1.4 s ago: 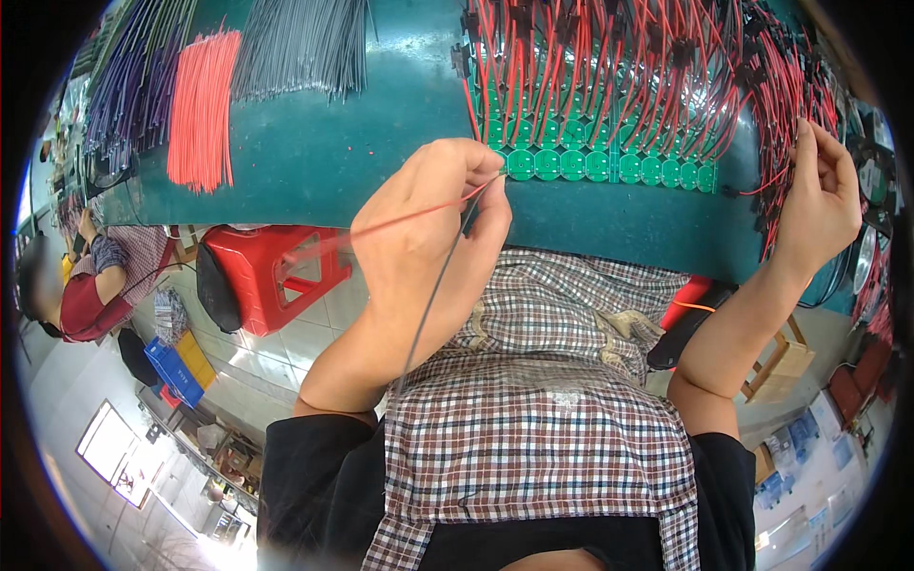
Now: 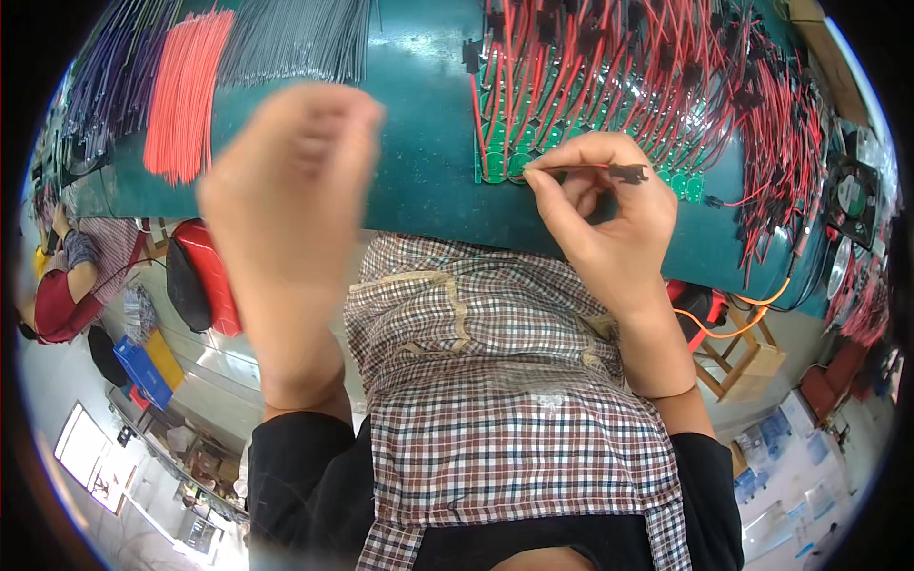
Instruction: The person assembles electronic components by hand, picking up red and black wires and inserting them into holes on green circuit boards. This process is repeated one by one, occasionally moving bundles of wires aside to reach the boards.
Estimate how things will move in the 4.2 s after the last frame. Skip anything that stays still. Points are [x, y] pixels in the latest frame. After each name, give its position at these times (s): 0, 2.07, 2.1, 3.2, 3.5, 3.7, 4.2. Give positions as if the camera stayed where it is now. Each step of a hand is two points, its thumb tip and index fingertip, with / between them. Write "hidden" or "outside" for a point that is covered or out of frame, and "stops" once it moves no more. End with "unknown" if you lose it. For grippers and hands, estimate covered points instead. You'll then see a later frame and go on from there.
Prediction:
red-black lead with black connector: [588, 168] [527, 121] stops
red and black wire pair: hidden [259, 134] [264, 140] [417, 259] [414, 266] [413, 260] [400, 215]
left hand: [358, 113]/[347, 104] [326, 128]/[323, 114] [344, 143]/[340, 131] [500, 200]/[501, 192] [497, 204]/[498, 196] [496, 200]/[496, 194] [513, 192]/[505, 179]
right hand: [539, 173]/[554, 164] [621, 217]/[629, 206] [658, 218]/[666, 206] [757, 224]/[773, 217] [757, 223]/[771, 215] [758, 224]/[772, 218] [760, 216]/[767, 207]

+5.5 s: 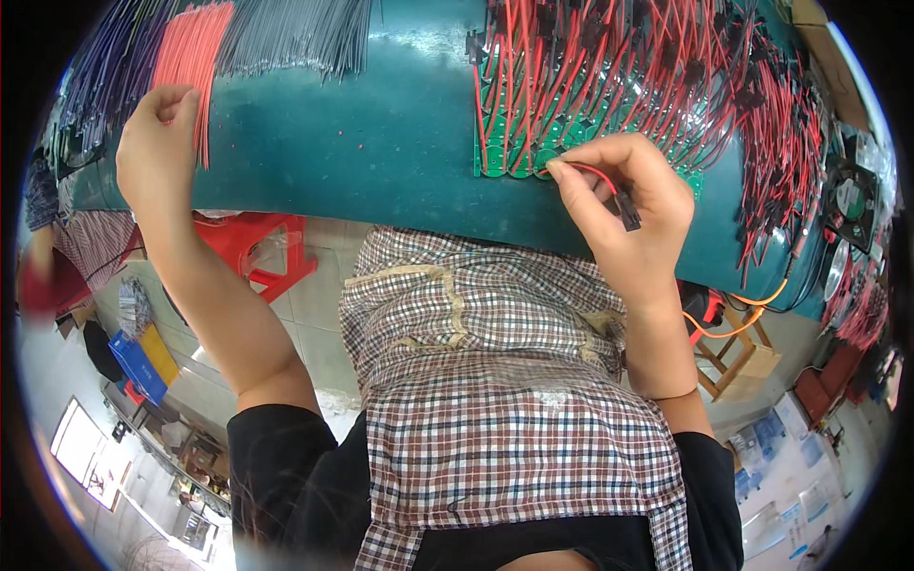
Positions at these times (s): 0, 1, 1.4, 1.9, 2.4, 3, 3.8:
red-black lead with black connector: [603, 177] [571, 128] [567, 119] hidden hidden hidden hidden
red and black wire pair: hidden hidden hidden [253, 3] [271, 143] [431, 248] [430, 240]
left hand: [191, 93]/[179, 97] [250, 26]/[239, 30] [294, 7]/[282, 28] [276, 15]/[270, 28] [357, 149]/[349, 137] [531, 191]/[533, 178] [539, 188]/[539, 173]
right hand: [558, 168]/[574, 161] [552, 171]/[573, 159] [558, 170]/[564, 162] [623, 187]/[628, 175] [754, 117]/[759, 123] [765, 156]/[766, 158] [779, 165]/[782, 162]

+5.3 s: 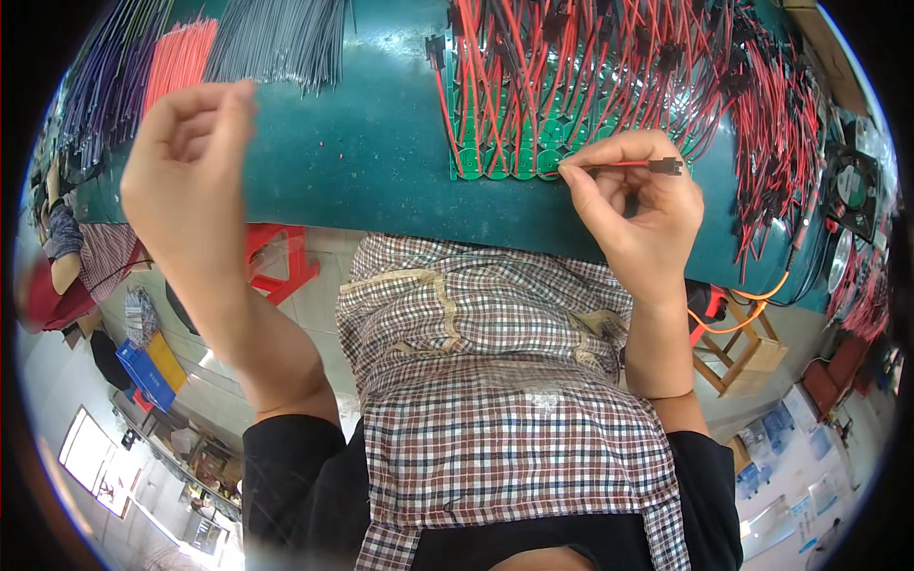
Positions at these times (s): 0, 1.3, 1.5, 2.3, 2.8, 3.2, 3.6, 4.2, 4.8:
red and black wire pair: hidden outside outside [246, 236] [441, 269] [444, 271] [454, 273] [470, 275] [438, 214]
left hand: [248, 87]/[236, 91] [274, 25]/[267, 34] [257, 33]/[247, 43] [369, 188]/[363, 172] [529, 188]/[531, 182] [525, 189]/[528, 182] [526, 184]/[530, 178] [526, 189]/[532, 179] [544, 186]/[542, 172]
right hand: [569, 169]/[591, 158] [593, 173]/[607, 167] [740, 127]/[751, 129] [759, 153]/[765, 143] [732, 158]/[736, 147] [731, 159]/[735, 147] [729, 158]/[735, 147] [728, 157]/[734, 145] [738, 160]/[744, 147]

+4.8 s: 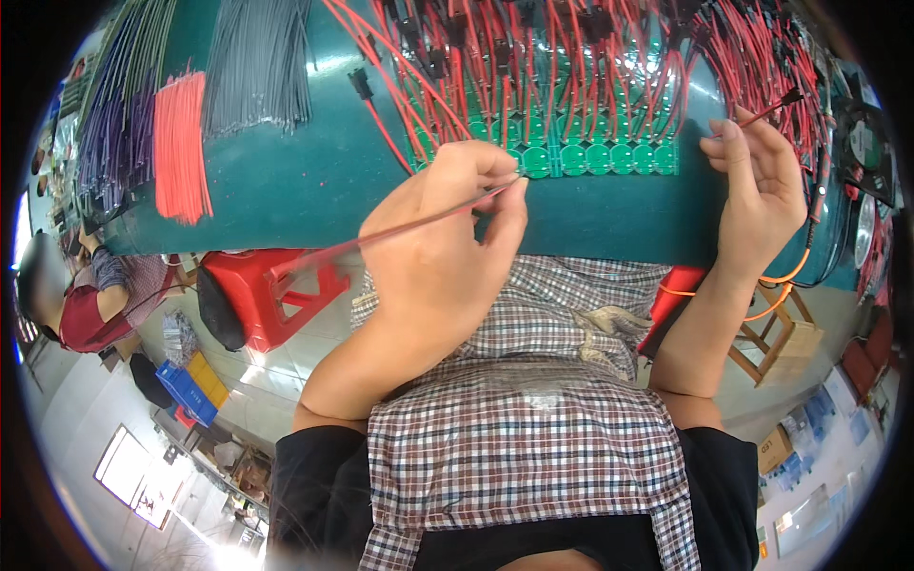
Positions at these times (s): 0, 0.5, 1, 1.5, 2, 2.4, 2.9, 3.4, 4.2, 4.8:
red and black wire pair: [407, 227] [523, 74] hidden hidden hidden hidden hidden hidden hidden hidden
red-black lead with black connector: [760, 114] [725, 160] [619, 156] [619, 160] [620, 163] [613, 176] [565, 119] [556, 117] hidden hidden
red and black wire pair: hidden hidden hidden hidden [204, 153] [251, 65] [206, 119] [241, 166] [310, 274] [419, 268]
left hand: [512, 186]/[500, 173] [510, 174]/[502, 152] [254, 139]/[235, 123] [191, 171]/[188, 178] [197, 125]/[192, 132] [254, 80]/[252, 88] [213, 105]/[221, 102] [338, 177]/[330, 173] [437, 214]/[434, 193] [521, 187]/[520, 174]
right hand: [730, 126]/[736, 111] [681, 156]/[694, 146] [555, 163]/[580, 151] [556, 158]/[585, 152] [555, 158]/[584, 153] [547, 164]/[574, 156] [537, 160]/[572, 119] [549, 151]/[575, 147] [727, 72]/[735, 74] [733, 87]/[736, 89]

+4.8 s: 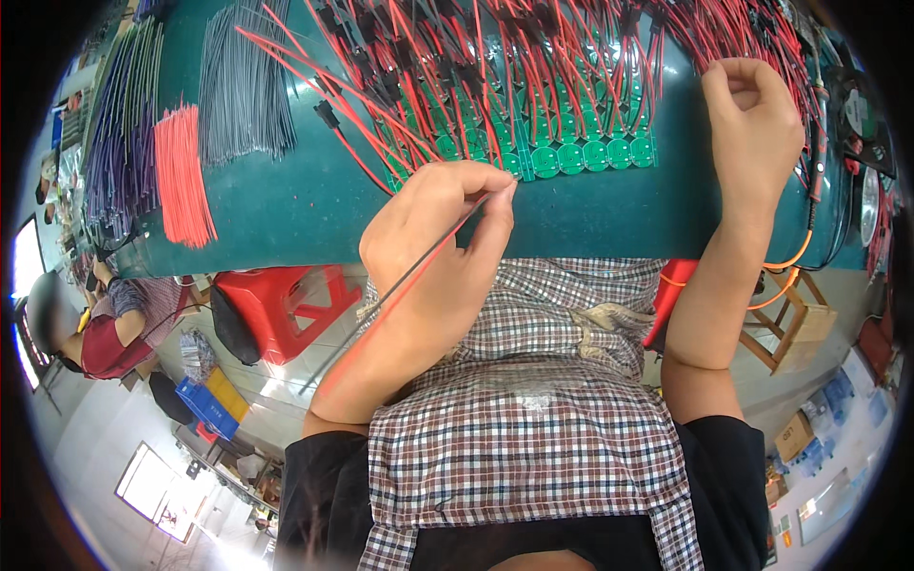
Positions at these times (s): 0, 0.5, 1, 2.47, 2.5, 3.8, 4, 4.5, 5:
red and black wire pair: [407, 278] [421, 280] [438, 281] hidden hidden hidden hidden hidden hidden
red-black lead with black connector: hidden hidden hidden [775, 102] [769, 101] [628, 155] [627, 160] [602, 142] [561, 109]
red and black wire pair: hidden hidden hidden hidden hidden [243, 75] [232, 81] [225, 189] [310, 289]
left hand: [502, 194]/[497, 181] [502, 190]/[495, 175] [505, 186]/[499, 174] [207, 183]/[204, 181] [197, 183]/[194, 183] [239, 86]/[236, 92] [230, 95]/[226, 101] [248, 179]/[252, 168] [436, 223]/[432, 203]
right hand: [716, 69]/[720, 71] [713, 70]/[718, 70] [710, 67]/[719, 65] [745, 112]/[736, 110] [739, 116]/[732, 113] [571, 167]/[580, 162] [570, 167]/[576, 159] [566, 165]/[581, 120] [559, 162]/[559, 150]

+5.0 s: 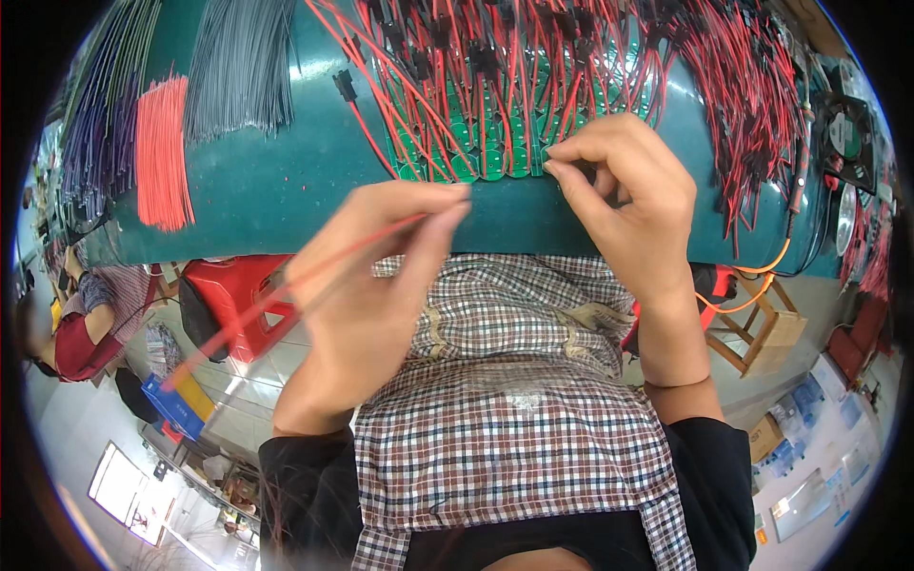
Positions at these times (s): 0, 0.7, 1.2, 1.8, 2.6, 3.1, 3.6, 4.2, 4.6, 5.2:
red and black wire pair: [307, 276] [453, 267] [487, 275] [560, 75] hidden hidden hidden hidden hidden hidden
red-black lead with black connector: hidden hidden [741, 133] [730, 136] [635, 160] [641, 169] [623, 181] [599, 119] [592, 121] hidden
red and black wire pair: hidden hidden hidden hidden hidden hidden [233, 47] [180, 154] [250, 236] [463, 264]
left hand: [444, 212]/[443, 192] [534, 186]/[537, 177] [539, 179]/[537, 171] [546, 164]/[541, 141] [158, 173]/[149, 181] [155, 157]/[151, 164] [229, 79]/[227, 91] [223, 144]/[223, 138] [334, 185]/[324, 174] [553, 180]/[560, 172]
right hand: [564, 162]/[567, 151] [721, 116]/[729, 116] [746, 120]/[751, 122] [688, 144]/[697, 137] [590, 161]/[606, 150] [593, 162]/[610, 155] [589, 167]/[601, 157] [585, 170]/[589, 162] [664, 139]/[658, 129] [732, 83]/[740, 88]

